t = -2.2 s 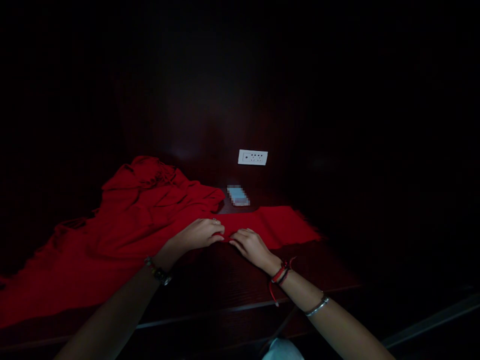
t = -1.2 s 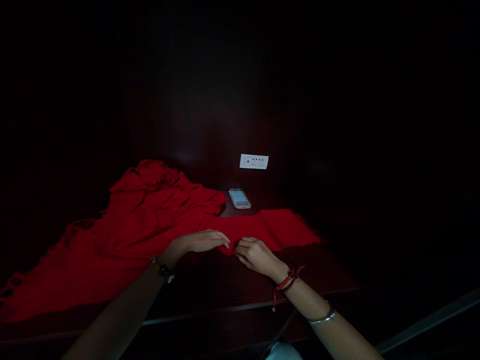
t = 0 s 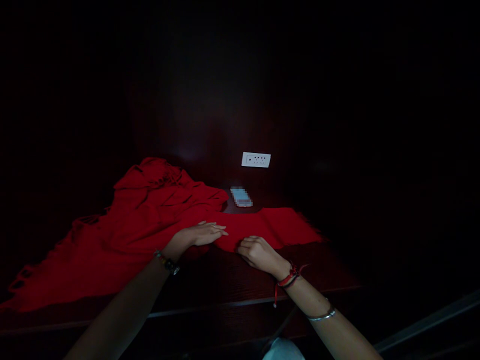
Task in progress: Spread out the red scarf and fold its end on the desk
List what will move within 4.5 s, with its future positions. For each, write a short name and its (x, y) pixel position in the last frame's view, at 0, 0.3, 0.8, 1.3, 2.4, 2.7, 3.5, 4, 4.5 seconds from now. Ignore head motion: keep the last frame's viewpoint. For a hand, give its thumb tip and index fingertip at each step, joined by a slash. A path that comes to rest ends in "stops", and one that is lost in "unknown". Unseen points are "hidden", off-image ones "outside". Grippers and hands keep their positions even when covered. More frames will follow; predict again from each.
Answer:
left hand: (221, 234)/(227, 237) (225, 241)/(228, 247) (230, 237)/(234, 240) (228, 228)/(234, 226) (230, 237)/(234, 227) (220, 252)/(230, 243) (218, 236)/(216, 238) (218, 237)/(216, 239) (214, 244)/(213, 247)
right hand: (239, 253)/(240, 256) (239, 253)/(240, 256) (241, 253)/(241, 255) (241, 253)/(241, 255) (241, 249)/(241, 251) (242, 245)/(239, 245) (229, 240)/(231, 241) (227, 241)/(227, 238) (227, 247)/(228, 246)

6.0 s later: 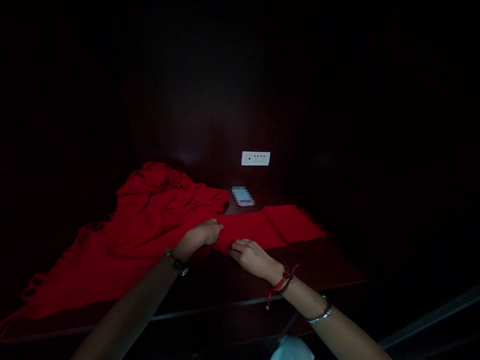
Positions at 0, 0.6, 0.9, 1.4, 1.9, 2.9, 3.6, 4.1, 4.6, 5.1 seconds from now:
left hand: (215, 234)/(224, 233) (229, 227)/(235, 220) (231, 226)/(232, 218) (212, 251)/(220, 245) (207, 243)/(215, 240) (218, 244)/(216, 247) (205, 242)/(214, 227) (208, 247)/(212, 230) (204, 239)/(205, 236) (203, 246)/(204, 239)
right hand: (233, 257)/(232, 257) (233, 256)/(232, 257) (234, 256)/(232, 257) (236, 248)/(235, 247) (241, 244)/(241, 242) (232, 247)/(233, 247) (238, 240)/(235, 234) (221, 236)/(222, 237) (220, 237)/(218, 234) (220, 233)/(222, 237)

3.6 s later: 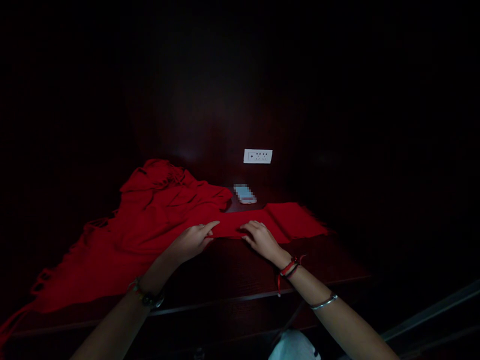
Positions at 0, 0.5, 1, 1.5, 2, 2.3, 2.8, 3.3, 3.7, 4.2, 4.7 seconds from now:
left hand: (211, 238)/(219, 224) (213, 243)/(217, 227) (210, 236)/(210, 233) (208, 243)/(209, 236) (207, 234)/(206, 227) (206, 232)/(206, 229) (202, 228)/(198, 235) (212, 238)/(212, 231) (202, 236)/(209, 238) (192, 254)/(202, 254) (226, 246)/(223, 231)
right hand: (243, 237)/(239, 231) (226, 233)/(226, 234) (225, 233)/(223, 230) (225, 230)/(227, 234) (230, 225)/(231, 229) (229, 226)/(229, 227) (229, 227)/(229, 228) (227, 229)/(229, 231) (232, 230)/(230, 231) (241, 255)/(237, 255) (240, 233)/(237, 236)

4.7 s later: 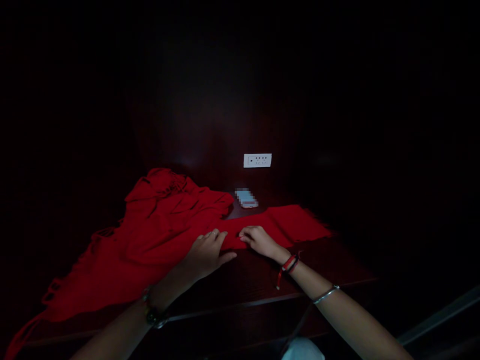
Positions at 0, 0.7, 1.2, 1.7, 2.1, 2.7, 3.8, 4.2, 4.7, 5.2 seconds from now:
left hand: (227, 251)/(225, 236) (227, 241)/(226, 243) (223, 240)/(220, 242) (217, 244)/(216, 244) (217, 239)/(216, 242) (220, 238)/(218, 242) (221, 241)/(219, 244) (214, 256)/(211, 259) (219, 245)/(225, 235) (218, 227)/(222, 222)
right hand: (242, 238)/(239, 240) (235, 240)/(234, 241) (232, 244)/(230, 238) (233, 239)/(235, 242) (227, 245)/(226, 239) (228, 241)/(228, 239) (228, 242)/(228, 242) (232, 256)/(232, 259) (228, 269)/(225, 268) (232, 264)/(227, 261)

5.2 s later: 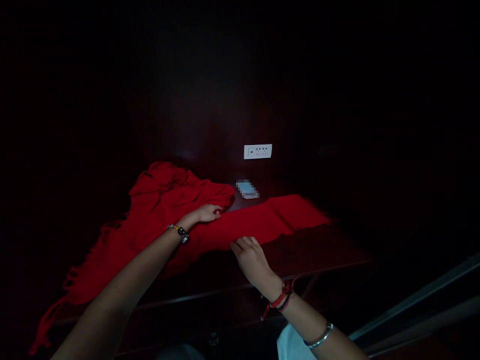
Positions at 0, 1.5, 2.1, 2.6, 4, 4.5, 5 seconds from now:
red fringed scarf: (168, 221) (204, 206) (204, 205) (200, 206) (202, 207) (204, 205) (192, 212)
left hand: (220, 218)/(224, 213) (295, 172)/(296, 169) (297, 174)/(298, 167) (297, 190)/(301, 183) (244, 214)/(251, 216) (240, 207)/(248, 206) unknown
right hand: (236, 250)/(230, 248) (326, 195)/(316, 194) (329, 199)/(318, 197) (328, 214)/(317, 211) (323, 214)/(314, 211) (324, 214)/(316, 210) (319, 217)/(313, 215)

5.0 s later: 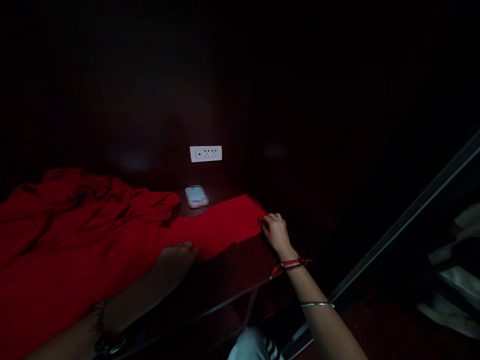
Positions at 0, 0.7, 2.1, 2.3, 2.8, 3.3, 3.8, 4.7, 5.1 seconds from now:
red fringed scarf: (98, 243) (92, 245) (89, 245) (88, 244) (88, 245) (86, 245) (87, 245) (91, 244) (99, 239)
right hand: (264, 224)/(259, 222) (253, 226)/(249, 225) (243, 226)/(240, 226) (243, 229)/(240, 230) (238, 234)/(236, 230) (241, 229)/(240, 231) (238, 237)/(238, 237) stops

